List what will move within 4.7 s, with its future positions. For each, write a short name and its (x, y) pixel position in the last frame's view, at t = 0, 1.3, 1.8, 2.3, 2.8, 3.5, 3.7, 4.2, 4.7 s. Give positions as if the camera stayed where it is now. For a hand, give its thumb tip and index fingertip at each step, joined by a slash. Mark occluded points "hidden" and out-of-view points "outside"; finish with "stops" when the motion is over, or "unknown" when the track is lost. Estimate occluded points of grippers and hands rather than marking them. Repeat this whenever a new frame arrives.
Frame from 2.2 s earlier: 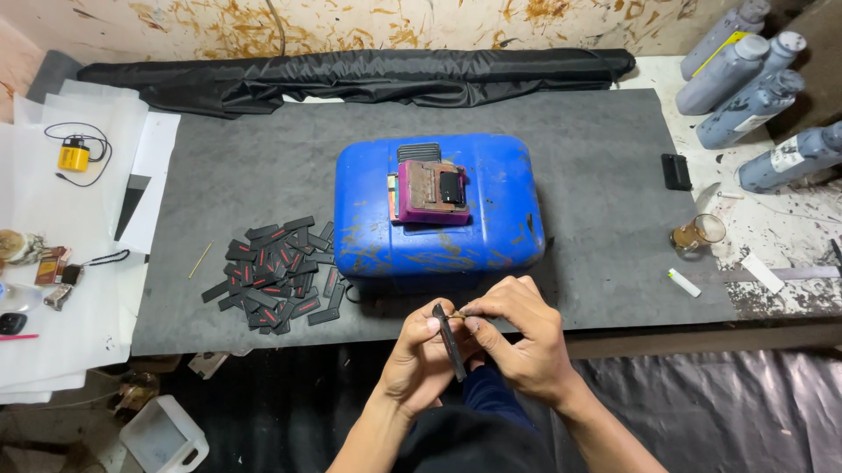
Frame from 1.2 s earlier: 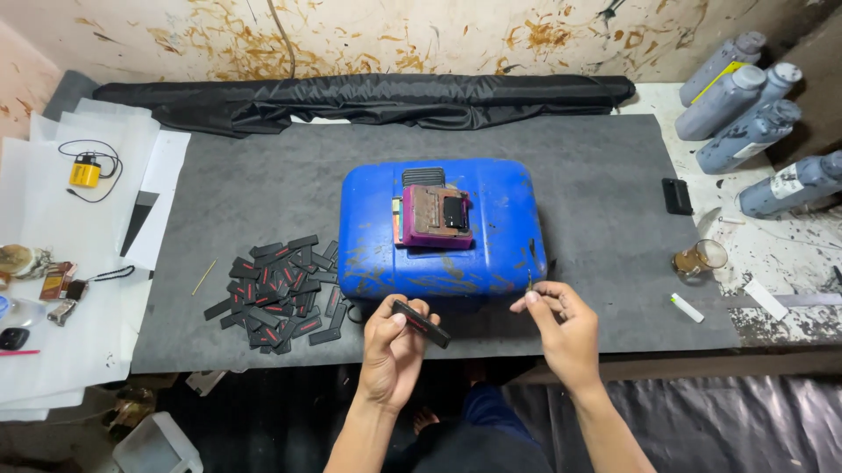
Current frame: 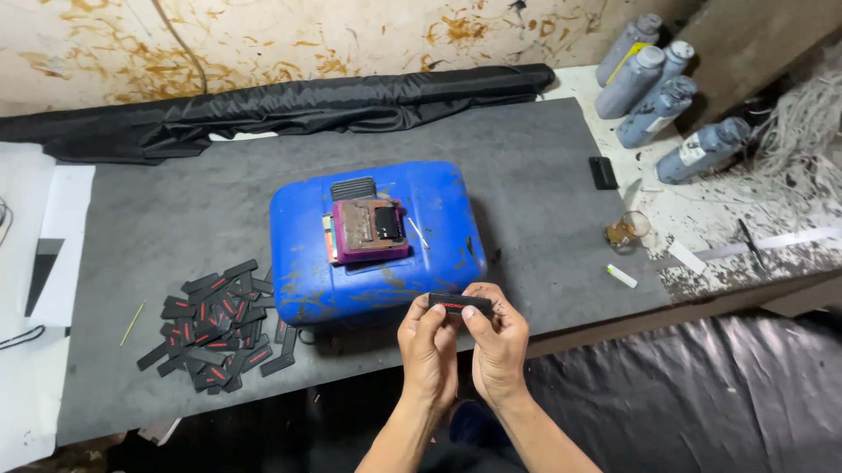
black tag with red lettering: (460, 305) outside outside hidden hidden hidden hidden hidden hidden
left hand: (442, 304)/(439, 303) outside outside unknown
right hand: (466, 307)/(466, 308) outside outside unknown

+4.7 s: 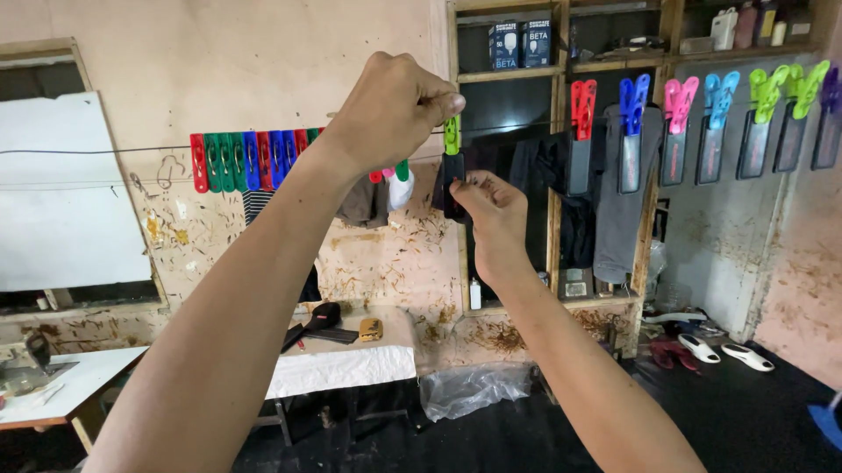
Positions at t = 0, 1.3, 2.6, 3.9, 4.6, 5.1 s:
black tag with red lettering: (454, 185) (486, 178) (540, 176) hidden hidden hidden
lime green clothespin: (451, 130) (486, 129) (545, 117) hidden hidden hidden
left hand: (462, 98)/(408, 122) (495, 95)/(460, 130) (552, 80)/(515, 113) unknown
right hand: (453, 185)/(464, 195) (481, 324)/(466, 304) (502, 412)/(497, 400) outside unknown

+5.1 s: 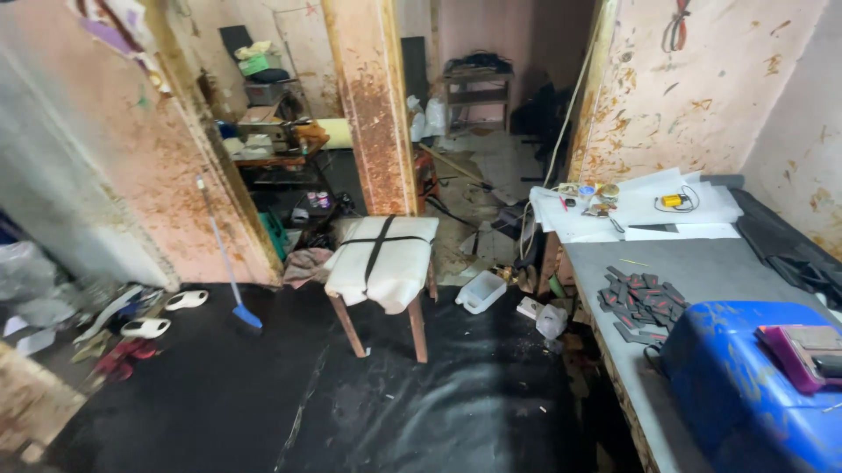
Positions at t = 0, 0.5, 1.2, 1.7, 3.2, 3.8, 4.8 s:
black tag with red lettering: hidden hidden hidden hidden (725, 270) (775, 338) (834, 345)

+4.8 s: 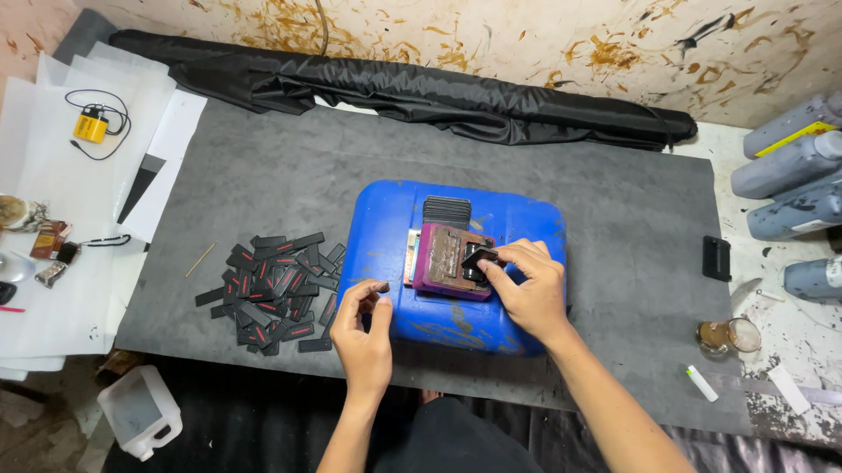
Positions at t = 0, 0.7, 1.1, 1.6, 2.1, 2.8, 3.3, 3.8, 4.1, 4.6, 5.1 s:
black tag with red lettering: (479, 256) (496, 262) (485, 257) (483, 260) (496, 265) (516, 312) (526, 318) (508, 303) (496, 247) (476, 244) (489, 248)
left hand: (383, 298)/(384, 287) (384, 302)/(387, 290) (379, 304)/(381, 294) (383, 305)/(387, 295) (384, 308)/(388, 298) (504, 321)/(495, 292) (506, 330)/(495, 321) (476, 320)/(473, 301) (407, 313)/(406, 302) (366, 335)/(365, 321) (369, 328)/(368, 315)
right hand: (482, 260)/(489, 264) (498, 264)/(501, 266) (490, 264)/(494, 259) (488, 262)/(497, 263) (505, 262)/(523, 273) (512, 312)/(526, 312) (519, 322)/(524, 323) (500, 306)/(505, 308) (490, 252)/(497, 255) (473, 249)/(479, 249) (488, 255)/(489, 252)

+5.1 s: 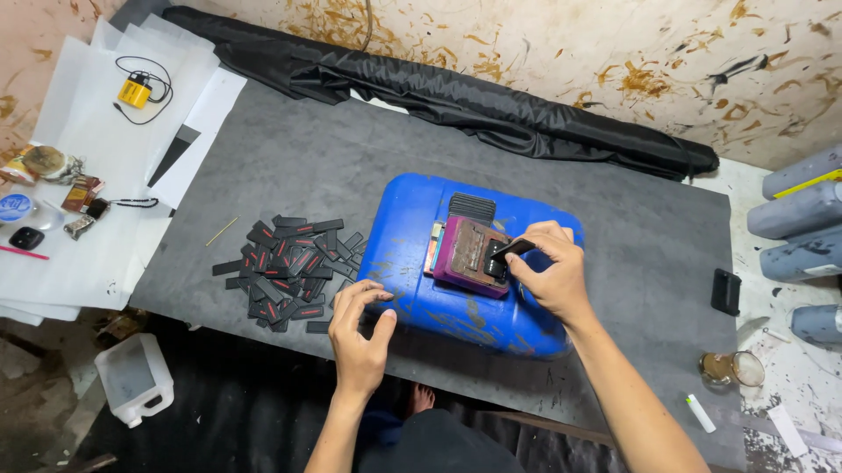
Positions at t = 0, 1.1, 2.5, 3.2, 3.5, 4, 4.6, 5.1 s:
thin wooden stick: (521, 277) (521, 277) (521, 277) (521, 277) (521, 277) (544, 283) (494, 336) (491, 344)
black tag with red lettering: (512, 248) (512, 258) (527, 338) (481, 343) (453, 342) (440, 343) (456, 354) (457, 356)
left hand: (388, 311)/(389, 298) (402, 307)/(403, 295) (522, 343)/(518, 332) (473, 345)/(467, 344) (461, 342)/(453, 340) (436, 330)/(441, 331) (458, 338)/(457, 347) (458, 341)/(462, 346)
right hand: (510, 255)/(510, 253) (513, 262)/(519, 257) (532, 350)/(539, 345) (551, 317)/(552, 294) (520, 290)/(530, 285) (551, 298)/(548, 281) (500, 338)/(496, 335) (493, 339)/(488, 336)

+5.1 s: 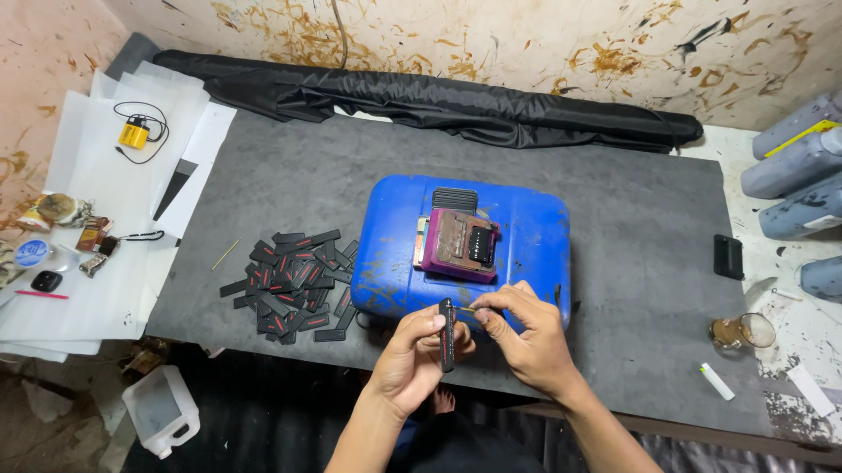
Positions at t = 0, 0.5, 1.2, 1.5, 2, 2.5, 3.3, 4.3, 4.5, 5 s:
thin wooden stick: (467, 310) (486, 344) (461, 329) (466, 330) (475, 329) (487, 306) (472, 341) (497, 306) (529, 288) (482, 296)
black tag with red lettering: (447, 334) (441, 323) (448, 309) (444, 313) (444, 321) (445, 320) (448, 320) (449, 322) (447, 318) (451, 336)
left hand: (446, 319)/(452, 324) (438, 315)/(444, 313) (446, 316)/(438, 317) (444, 316)/(433, 325) (445, 324)/(432, 330) (443, 325)/(430, 333) (446, 326)/(435, 333) (448, 325)/(434, 335) (441, 324)/(431, 323) (447, 317)/(453, 322)
right hand: (478, 312)/(474, 311) (502, 345)/(494, 346) (464, 340)/(466, 341) (468, 342)/(469, 340) (475, 341)/(477, 338) (492, 322)/(491, 320) (470, 349)/(469, 347) (495, 316)/(494, 320) (531, 307)/(527, 302) (484, 300)/(482, 299)

